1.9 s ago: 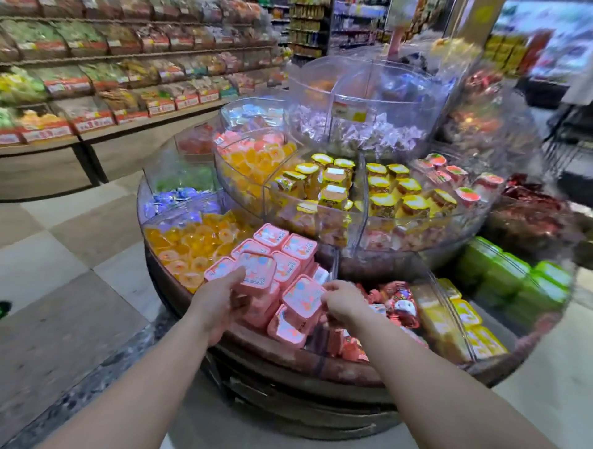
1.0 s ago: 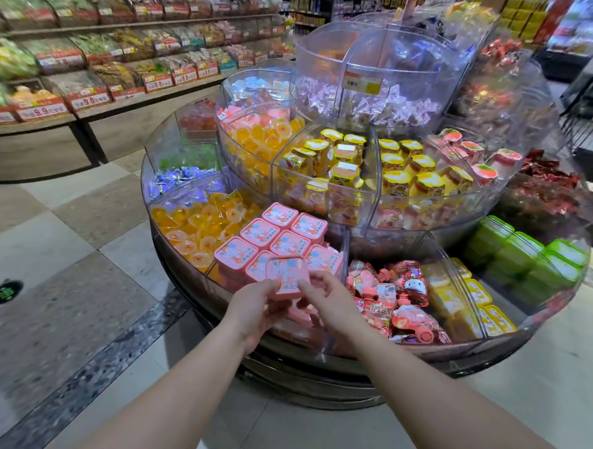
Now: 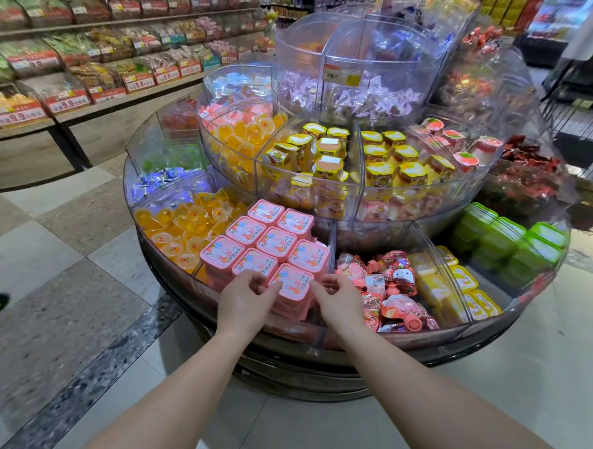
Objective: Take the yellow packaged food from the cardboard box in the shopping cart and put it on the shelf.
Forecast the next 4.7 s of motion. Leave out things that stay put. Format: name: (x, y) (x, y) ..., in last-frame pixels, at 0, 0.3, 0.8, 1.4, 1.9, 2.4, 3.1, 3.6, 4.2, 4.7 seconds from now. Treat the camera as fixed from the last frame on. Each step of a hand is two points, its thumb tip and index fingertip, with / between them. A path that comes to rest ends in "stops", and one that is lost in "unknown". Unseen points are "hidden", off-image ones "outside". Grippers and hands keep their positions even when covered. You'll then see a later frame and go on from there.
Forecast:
left hand: (281, 280)/(268, 279) (351, 258)/(332, 239) (580, 254)/(550, 222) outside outside outside outside/(590, 147) (570, 181)/(551, 177) (578, 186)/(549, 180) (570, 185)/(548, 179)
right hand: (312, 280)/(319, 278) (360, 260)/(370, 241) outside outside outside outside outside (576, 189)/(565, 183) (575, 187)/(556, 180) (579, 204)/(568, 205)

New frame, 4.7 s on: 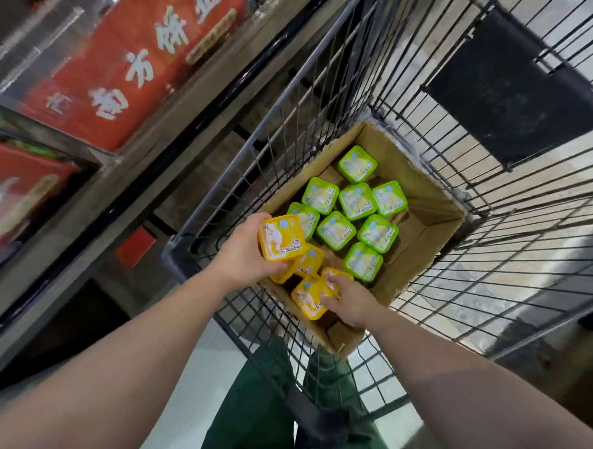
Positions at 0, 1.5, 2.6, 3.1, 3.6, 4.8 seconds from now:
yellow square tub: (283, 237) hidden outside outside outside outside
yellow square tub: (335, 280) hidden outside outside outside outside

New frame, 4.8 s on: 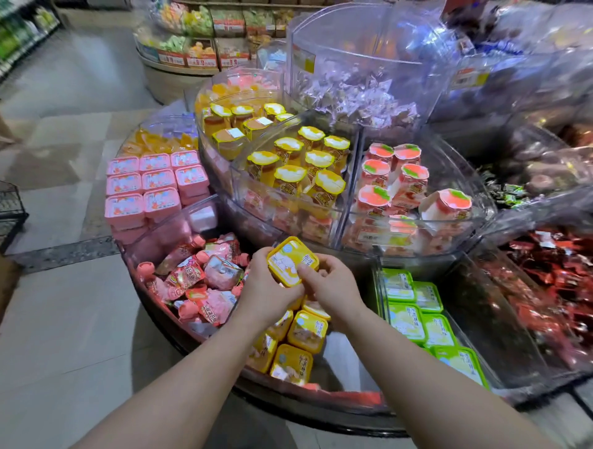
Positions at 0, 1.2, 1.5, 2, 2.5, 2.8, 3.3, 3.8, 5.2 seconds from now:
yellow square tub: (293, 260) (291, 278) stops
left hand: (305, 287)/(279, 251) (318, 303)/(308, 277) (422, 310)/(410, 272) outside outside outside outside outside outside
right hand: (297, 267)/(304, 259) (324, 299)/(334, 276) (446, 308)/(465, 277) outside outside outside outside outside outside

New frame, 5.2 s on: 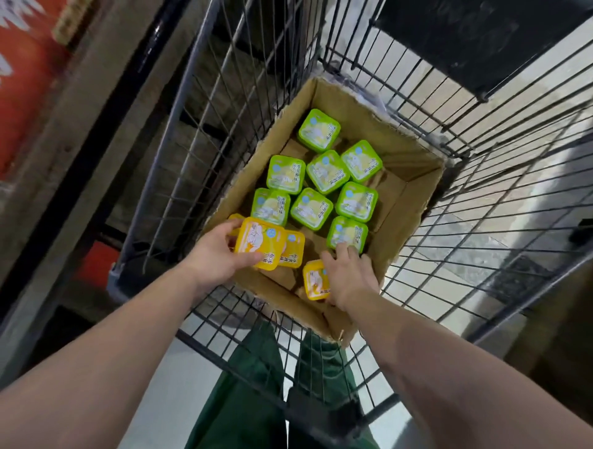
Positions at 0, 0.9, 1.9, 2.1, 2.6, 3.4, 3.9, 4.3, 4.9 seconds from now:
yellow square tub: (260, 243) (212, 251) hidden hidden outside outside outside outside outside
yellow square tub: (318, 280) (284, 288) hidden hidden hidden outside outside outside outside
left hand: (263, 258)/(245, 220) (195, 305)/(198, 252) unknown
right hand: (334, 289)/(327, 254) (277, 357)/(298, 252) unknown

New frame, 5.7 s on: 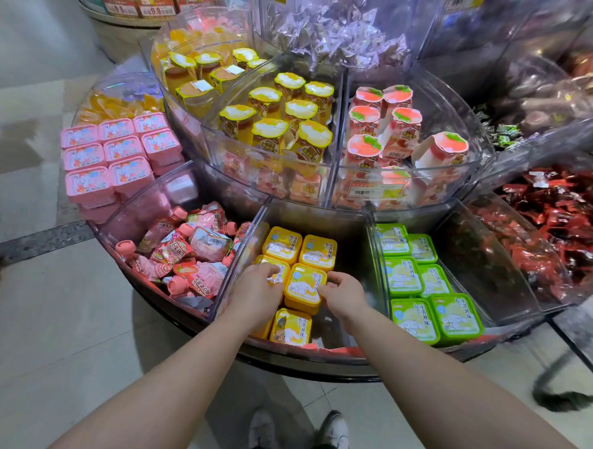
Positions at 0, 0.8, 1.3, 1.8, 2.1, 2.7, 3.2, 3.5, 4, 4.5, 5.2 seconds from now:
left hand: (282, 281)/(278, 264) (450, 234)/(432, 202) outside outside outside outside outside outside outside outside outside
right hand: (317, 285)/(322, 276) (475, 234)/(489, 206) outside outside outside outside outside outside outside outside outside

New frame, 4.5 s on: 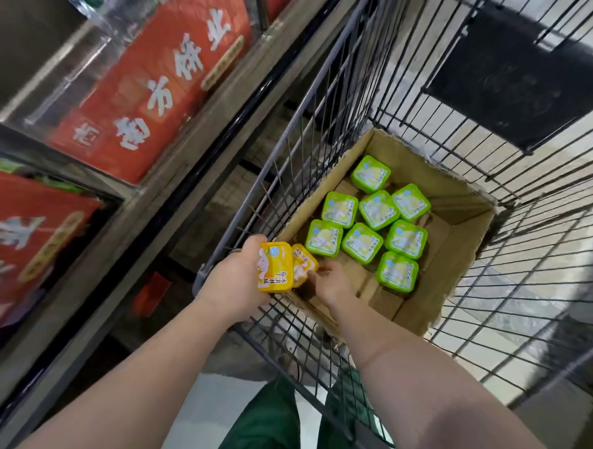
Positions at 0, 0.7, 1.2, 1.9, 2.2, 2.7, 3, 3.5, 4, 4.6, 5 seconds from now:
yellow square tub: (275, 267) (290, 251) outside hidden hidden hidden hidden outside outside outside outside
yellow square tub: (301, 264) (345, 261) outside hidden hidden outside outside outside outside outside outside
left hand: (270, 287)/(265, 236) (291, 300)/(281, 221) outside unknown
right hand: (305, 271)/(315, 268) (364, 268)/(368, 249) outside/(225, 423) unknown

